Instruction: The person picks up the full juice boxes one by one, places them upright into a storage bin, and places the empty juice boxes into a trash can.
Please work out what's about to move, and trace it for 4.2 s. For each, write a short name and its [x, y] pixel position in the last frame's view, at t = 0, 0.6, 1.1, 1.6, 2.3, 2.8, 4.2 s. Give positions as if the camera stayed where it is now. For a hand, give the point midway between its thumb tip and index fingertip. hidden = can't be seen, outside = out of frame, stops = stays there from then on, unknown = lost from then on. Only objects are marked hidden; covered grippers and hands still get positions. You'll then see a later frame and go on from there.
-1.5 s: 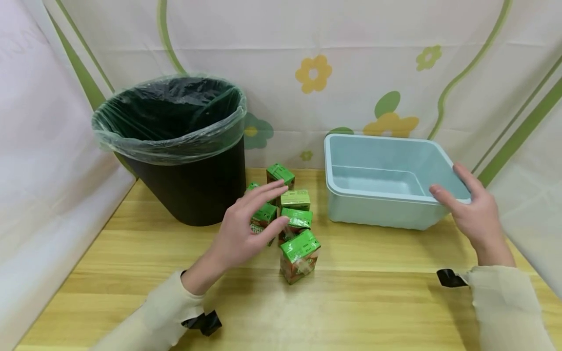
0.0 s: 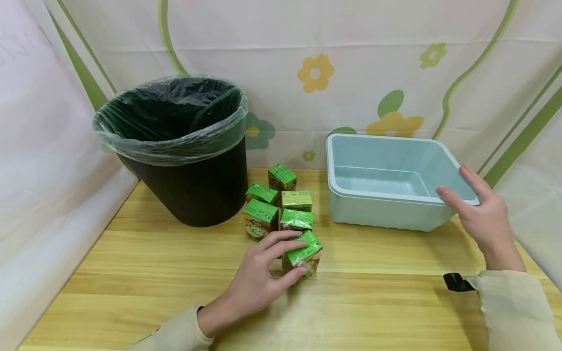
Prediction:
green and red juice box: [303, 255] [304, 254] [303, 255] [312, 256] [326, 215] [346, 179] [373, 164]
left hand: [308, 259] [306, 258] [306, 261] [313, 259] [328, 213] [347, 171] [378, 144]

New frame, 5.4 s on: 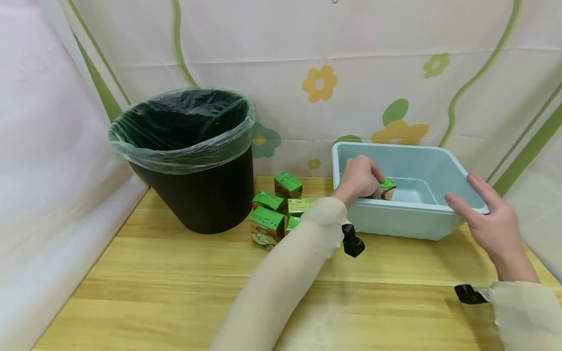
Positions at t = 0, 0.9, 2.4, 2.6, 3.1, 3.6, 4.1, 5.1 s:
green and red juice box: [292, 226] [292, 226] [292, 226] [304, 238] [315, 241] [317, 242] [319, 242] [325, 217]
left hand: [385, 185] [389, 159] [305, 220] [307, 226] [315, 239] [322, 241] [322, 241] [324, 212]

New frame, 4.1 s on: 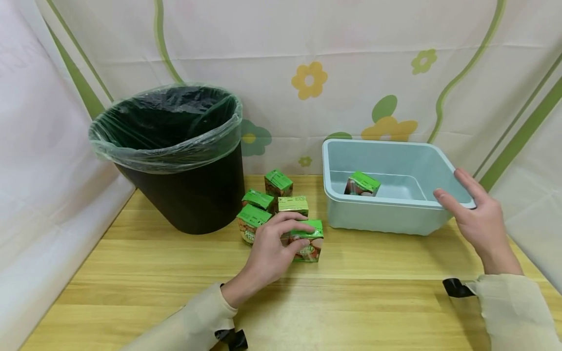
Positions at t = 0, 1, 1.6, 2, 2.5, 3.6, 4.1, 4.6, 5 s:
green and red juice box: [307, 241] [311, 216] [317, 175] [333, 159] [350, 160] [369, 182] [374, 188] [371, 192] [368, 193]
left hand: [313, 239] [314, 210] [318, 165] [334, 150] [354, 149] [375, 177] [380, 188] [378, 186] [378, 171]

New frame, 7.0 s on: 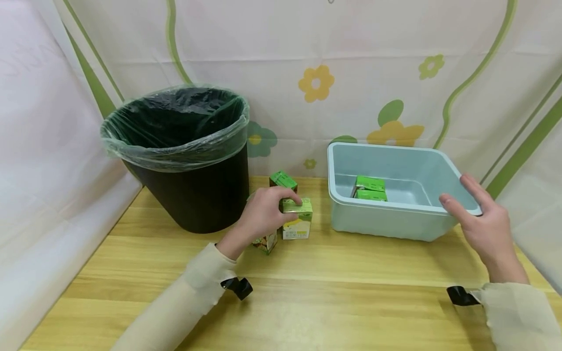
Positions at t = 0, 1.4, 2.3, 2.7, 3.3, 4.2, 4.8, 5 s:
pale yellow-green juice box: [297, 218] [307, 170] [345, 141] [364, 139] [366, 147] [367, 162] [368, 170] [356, 179]
left hand: [300, 212] [307, 169] [338, 134] [359, 129] [366, 135] [369, 154] [367, 162] [366, 155]

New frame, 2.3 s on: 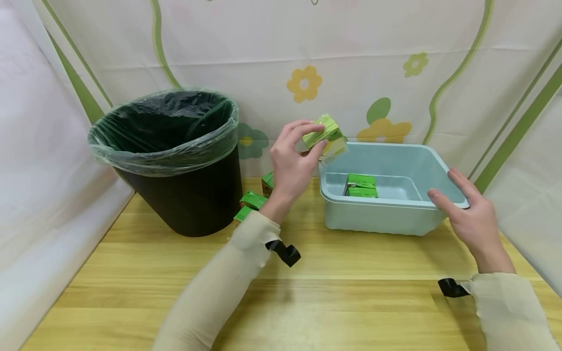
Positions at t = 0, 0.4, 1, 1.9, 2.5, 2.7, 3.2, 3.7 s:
pale yellow-green juice box: [327, 139] [347, 137] [352, 145] [355, 159] [356, 167] [345, 177] stops
left hand: [326, 133] [347, 127] [354, 134] [359, 152] [357, 160] [356, 153] [361, 146] [335, 115]

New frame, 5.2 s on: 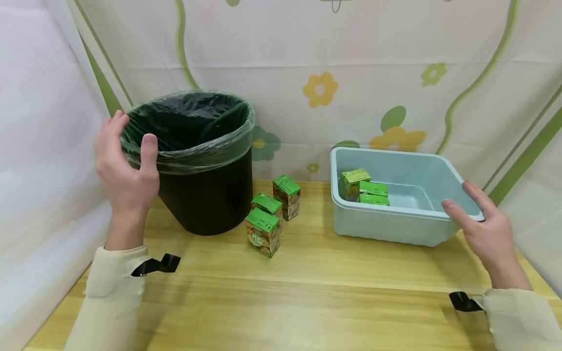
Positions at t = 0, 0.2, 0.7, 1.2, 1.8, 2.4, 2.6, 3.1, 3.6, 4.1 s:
green pineapple juice box: [263, 232] [263, 232] [263, 232] [263, 232] [260, 233] [259, 233] [258, 231] [258, 204] [254, 168] [250, 132]
left hand: [136, 123] [137, 127] [137, 136] stops
right hand: [460, 194] [460, 193] [431, 173] [321, 182] [263, 228] [260, 228] [259, 224] [263, 194] [264, 153] [268, 109]

